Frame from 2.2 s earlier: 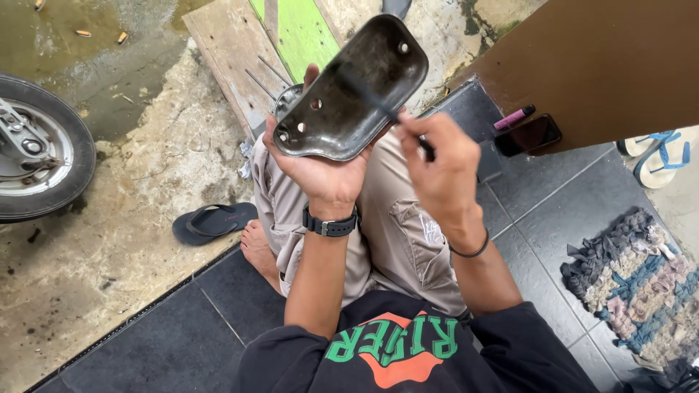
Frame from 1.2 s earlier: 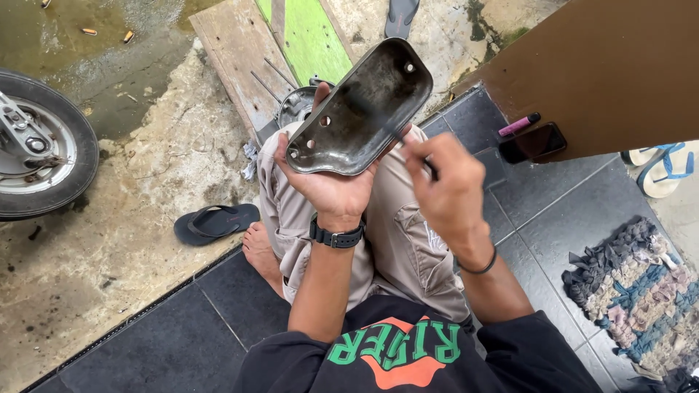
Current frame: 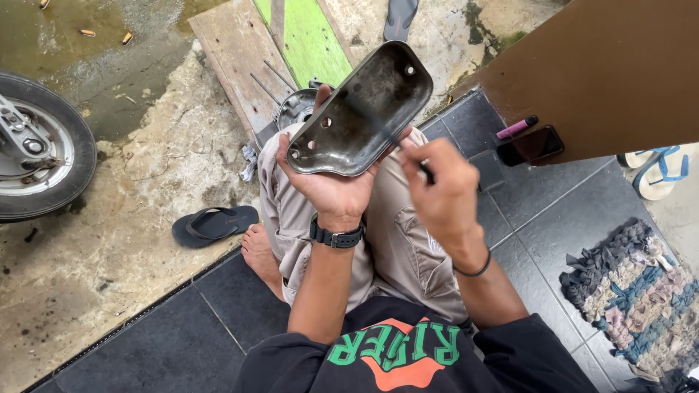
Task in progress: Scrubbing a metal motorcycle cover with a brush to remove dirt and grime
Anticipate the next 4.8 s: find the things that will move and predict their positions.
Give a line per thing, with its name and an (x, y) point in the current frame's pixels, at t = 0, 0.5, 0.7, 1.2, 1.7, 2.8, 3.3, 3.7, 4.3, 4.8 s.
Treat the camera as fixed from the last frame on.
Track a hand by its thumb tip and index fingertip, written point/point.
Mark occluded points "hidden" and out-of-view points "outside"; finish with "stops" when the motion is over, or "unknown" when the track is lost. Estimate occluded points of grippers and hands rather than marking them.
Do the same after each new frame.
black brush: (390, 138) (381, 152) (424, 116) (410, 127) (382, 150) (415, 128) (419, 125) (410, 130) (398, 140) (382, 151)
right hand: (406, 162)/(407, 152) (393, 172)/(399, 163) (433, 136)/(441, 132) (421, 148)/(430, 141) (397, 173)/(400, 163) (425, 146)/(434, 139) (428, 143)/(437, 137) (422, 150)/(430, 140) (413, 162)/(419, 156) (398, 177)/(399, 170)

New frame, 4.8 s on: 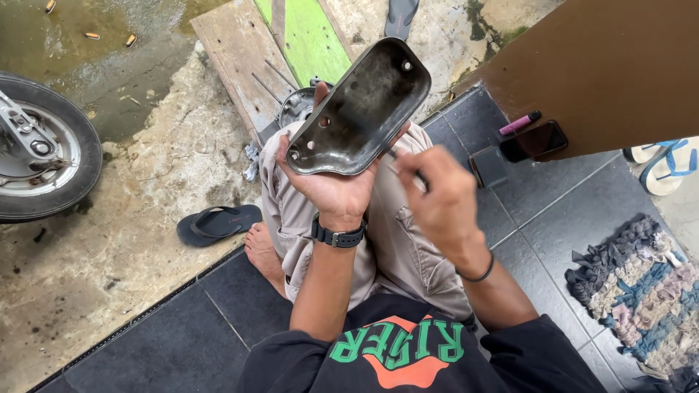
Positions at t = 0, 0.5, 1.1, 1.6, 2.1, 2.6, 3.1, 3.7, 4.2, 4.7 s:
black brush: (382, 146) (376, 155) (400, 136) (408, 124) (409, 107) (408, 117) (399, 128) (360, 162) (366, 153) (371, 151)
right hand: (398, 172)/(399, 165) (391, 178)/(394, 167) (414, 159)/(420, 151) (420, 145)/(430, 137) (430, 134)/(429, 113) (422, 141)/(428, 128) (413, 157)/(423, 147) (380, 188)/(383, 175) (388, 175)/(398, 167) (390, 172)/(404, 163)

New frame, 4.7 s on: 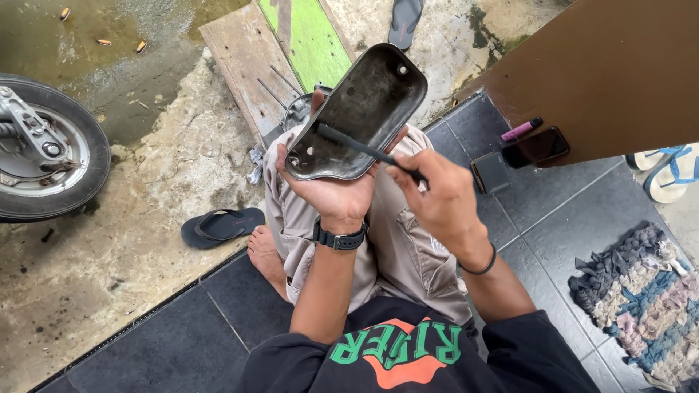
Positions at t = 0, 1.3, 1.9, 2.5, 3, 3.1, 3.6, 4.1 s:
metal motorcycle cover: (357, 115) (356, 105) (350, 96) (352, 109) stops
black brush: (371, 152) (366, 140) (364, 131) (391, 112) (397, 119) (368, 145) (361, 154) (365, 143)
left hand: (284, 144)/(317, 92) (287, 136)/(317, 81) (284, 128)/(311, 73) (282, 135)/(313, 84) (287, 140)/(316, 89) (284, 142)/(314, 89) (285, 138)/(315, 84) (281, 133)/(316, 83)
right hand: (390, 172)/(404, 164) (381, 167)/(391, 151) (382, 155)/(387, 144) (399, 132)/(409, 133) (403, 138)/(413, 136) (381, 167)/(388, 164) (371, 173)/(381, 169) (382, 167)/(391, 162)

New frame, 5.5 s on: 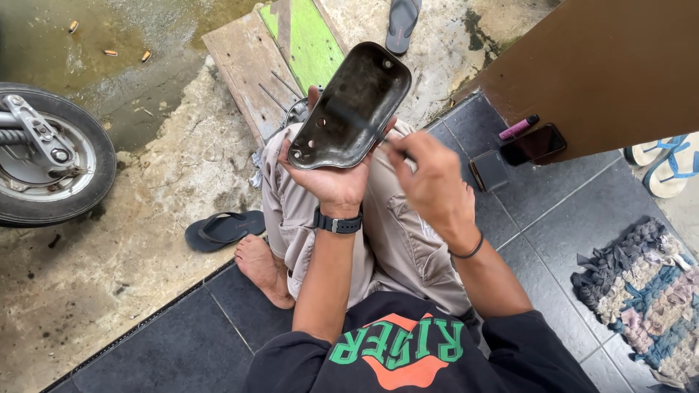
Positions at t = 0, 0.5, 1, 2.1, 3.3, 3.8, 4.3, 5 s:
black brush: (374, 131) (391, 117) (406, 106) (360, 153) (385, 121) (387, 114) (397, 108) (356, 154)
right hand: (386, 151)/(391, 148) (400, 136)/(408, 137) (411, 124)/(421, 126) (371, 171)/(378, 168) (393, 140)/(406, 136) (395, 133)/(407, 133) (405, 124)/(416, 126) (368, 172)/(377, 169)

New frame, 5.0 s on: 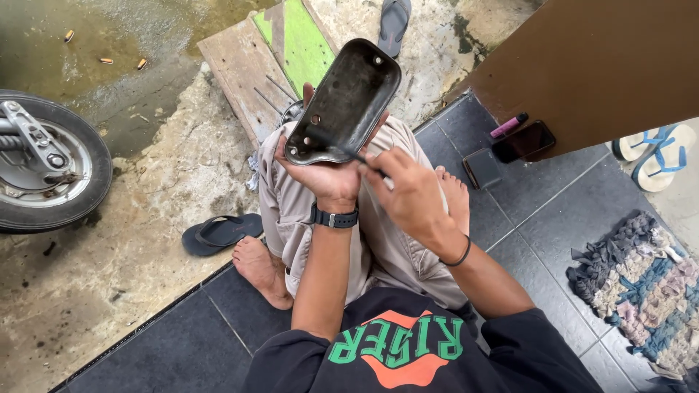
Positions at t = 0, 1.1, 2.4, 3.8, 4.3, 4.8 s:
metal motorcycle cover: (343, 105) (336, 88) (319, 83) (337, 78) (335, 80) (333, 84)
black brush: (349, 153) (406, 61) (366, 48) (367, 101) (369, 81) (384, 48)
left hand: (278, 135)/(302, 83) (271, 144)/(281, 70) (256, 146)/(276, 66) (274, 136)/(298, 77) (273, 140)/(286, 113) (272, 142)/(293, 62)
right hand: (362, 170)/(370, 167) (434, 82)/(453, 80) (398, 53)/(393, 41) (410, 110)/(398, 94) (411, 94)/(393, 69) (417, 56)/(415, 41)

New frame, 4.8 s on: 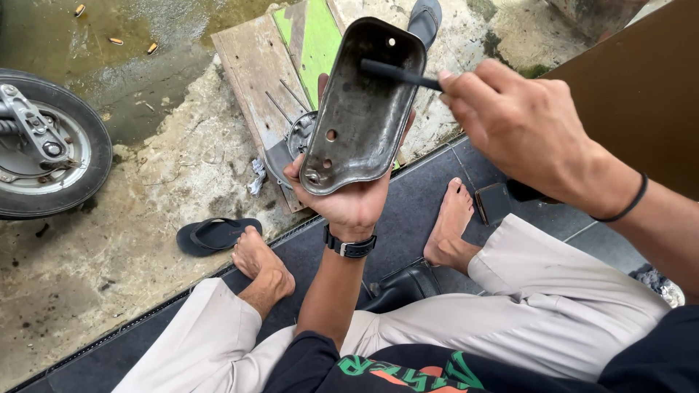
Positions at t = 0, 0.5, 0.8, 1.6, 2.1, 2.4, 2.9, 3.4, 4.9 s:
black brush: (422, 81) (405, 110) (422, 75) (422, 78) (410, 101) (429, 68) (411, 101) (395, 126) (394, 111)
left hand: (296, 163)/(324, 79) (296, 166)/(322, 84) (297, 163)/(325, 81) (295, 162)/(319, 79) (298, 159)/(322, 76) (298, 160)/(322, 75) (294, 158)/(320, 79) (293, 156)/(314, 80) (286, 158)/(306, 80)
right hand: (454, 93)/(455, 79) (439, 125)/(432, 109) (454, 83)/(462, 82) (452, 88)/(456, 79) (449, 116)/(441, 106) (461, 80)/(467, 69) (448, 116)/(443, 103) (435, 145)/(419, 124) (434, 122)/(426, 106)

